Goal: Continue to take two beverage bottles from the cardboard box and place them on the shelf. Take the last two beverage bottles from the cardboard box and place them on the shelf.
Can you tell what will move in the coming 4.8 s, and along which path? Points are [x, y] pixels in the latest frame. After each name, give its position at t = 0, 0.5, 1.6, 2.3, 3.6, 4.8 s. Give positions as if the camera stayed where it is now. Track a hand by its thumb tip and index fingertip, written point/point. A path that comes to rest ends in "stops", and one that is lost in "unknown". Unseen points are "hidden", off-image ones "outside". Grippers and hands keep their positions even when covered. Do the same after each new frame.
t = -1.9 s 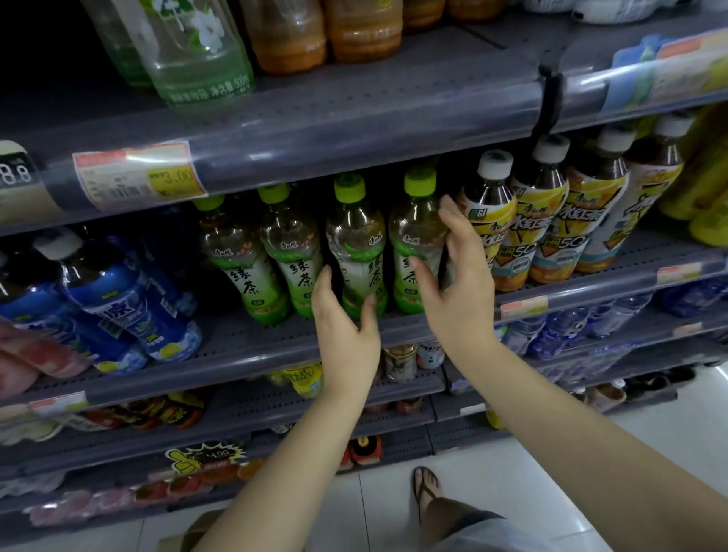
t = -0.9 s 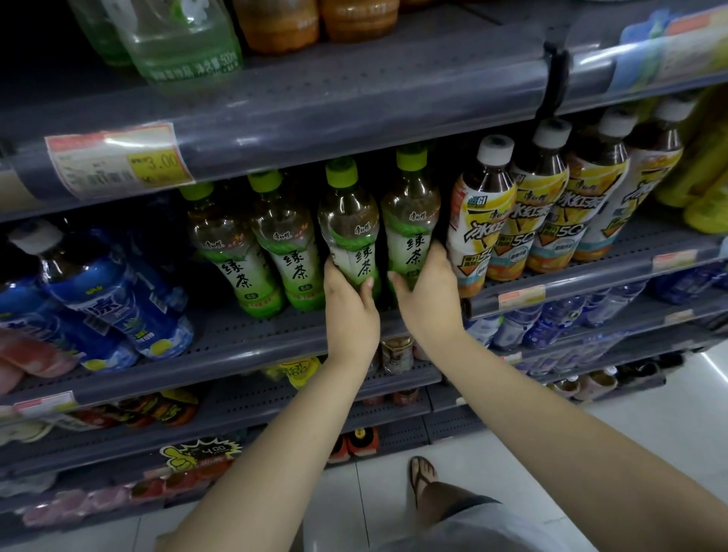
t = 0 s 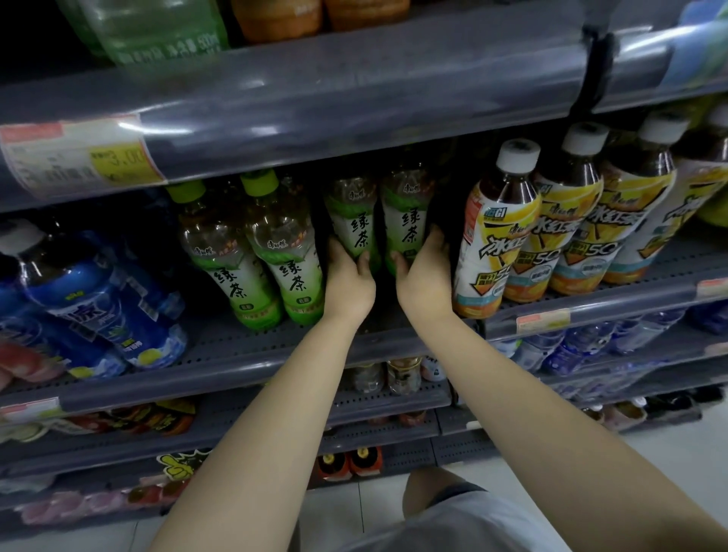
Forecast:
left hand: [361, 251]/[344, 234] [361, 246]/[340, 224] outside outside outside outside
right hand: [396, 248]/[430, 226] [395, 242]/[427, 219] outside outside outside outside

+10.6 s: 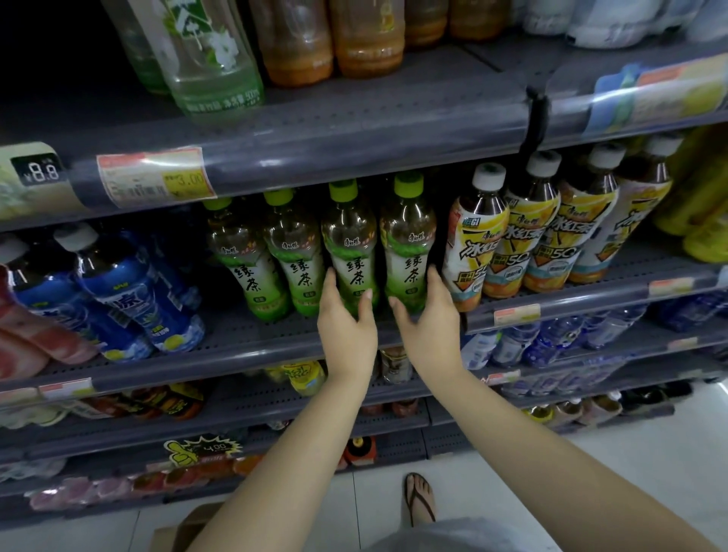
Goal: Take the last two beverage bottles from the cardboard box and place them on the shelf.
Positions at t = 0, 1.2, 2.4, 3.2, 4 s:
green tea bottle with green cap: [245, 259] [245, 259] [222, 273] stops
green tea bottle with green cap: [296, 253] [296, 253] [275, 263] stops
left hand: [367, 288]/[332, 265] [276, 307]/[240, 289] [256, 309]/[233, 296] [379, 280]/[343, 250] [370, 291]/[345, 269]
right hand: [394, 298]/[431, 262] [351, 318]/[374, 285] [280, 305]/[311, 277] [389, 288]/[427, 251] [400, 292]/[423, 263]

